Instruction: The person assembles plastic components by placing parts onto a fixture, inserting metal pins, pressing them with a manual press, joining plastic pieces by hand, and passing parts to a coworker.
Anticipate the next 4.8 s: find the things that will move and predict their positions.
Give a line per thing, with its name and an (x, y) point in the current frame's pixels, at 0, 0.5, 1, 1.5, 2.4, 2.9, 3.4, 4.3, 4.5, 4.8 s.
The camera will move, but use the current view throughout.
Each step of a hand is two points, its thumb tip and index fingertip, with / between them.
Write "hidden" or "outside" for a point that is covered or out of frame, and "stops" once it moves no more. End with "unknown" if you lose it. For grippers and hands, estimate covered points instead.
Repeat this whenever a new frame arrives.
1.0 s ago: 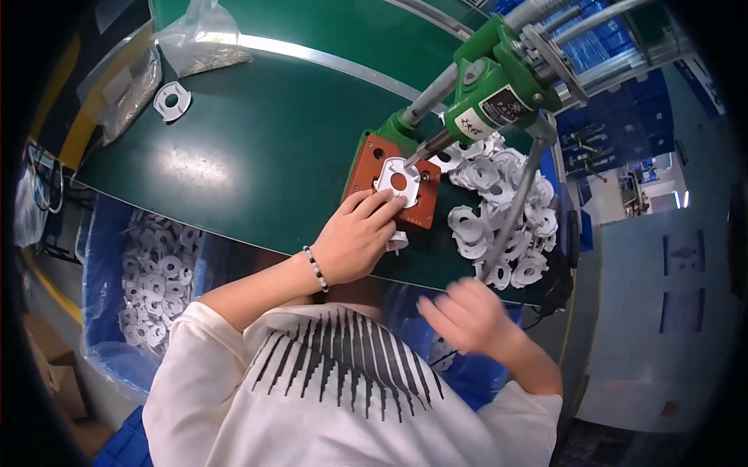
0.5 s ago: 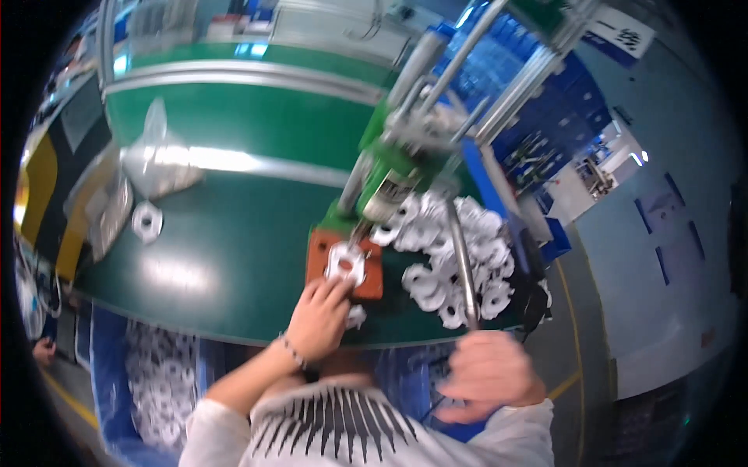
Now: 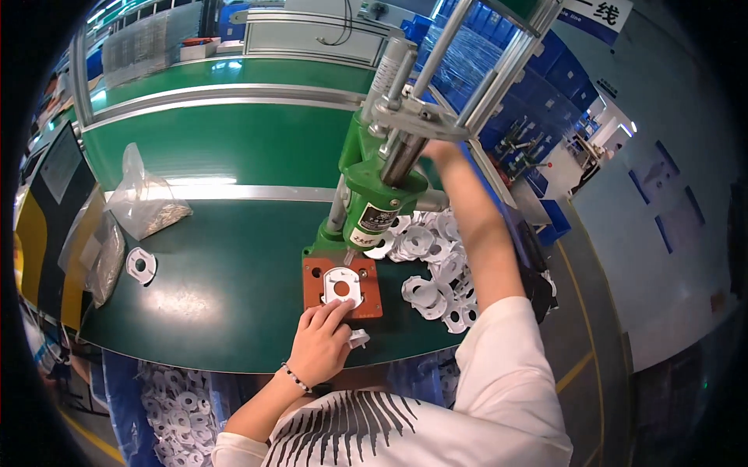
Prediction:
metal press lever: (443, 247) (436, 207) stops
white plastic ring plate: (341, 288) (345, 289) (345, 293) (339, 297) (278, 282) (129, 280) stops
white plastic ring plate: (356, 339) (360, 337) (359, 339) (357, 336) (393, 374) (376, 332) (361, 332) (347, 291) stops
left hand: (346, 345)/(344, 336) (349, 344)/(346, 336) (349, 344)/(349, 331) (353, 341)/(352, 331) (289, 261)/(276, 249) (105, 274)/(94, 279) (345, 329)/(345, 309) (345, 307)/(342, 288) (351, 313)/(342, 292) (315, 294)/(316, 280)
right hand: (403, 107)/(394, 105) (483, 119)/(483, 114) (475, 103)/(483, 118) (610, 179)/(587, 147) (407, 351)/(400, 345) (390, 321)/(391, 292) (361, 322)/(363, 294) (359, 306)/(357, 294) (360, 318)/(356, 297) (413, 303)/(416, 294)

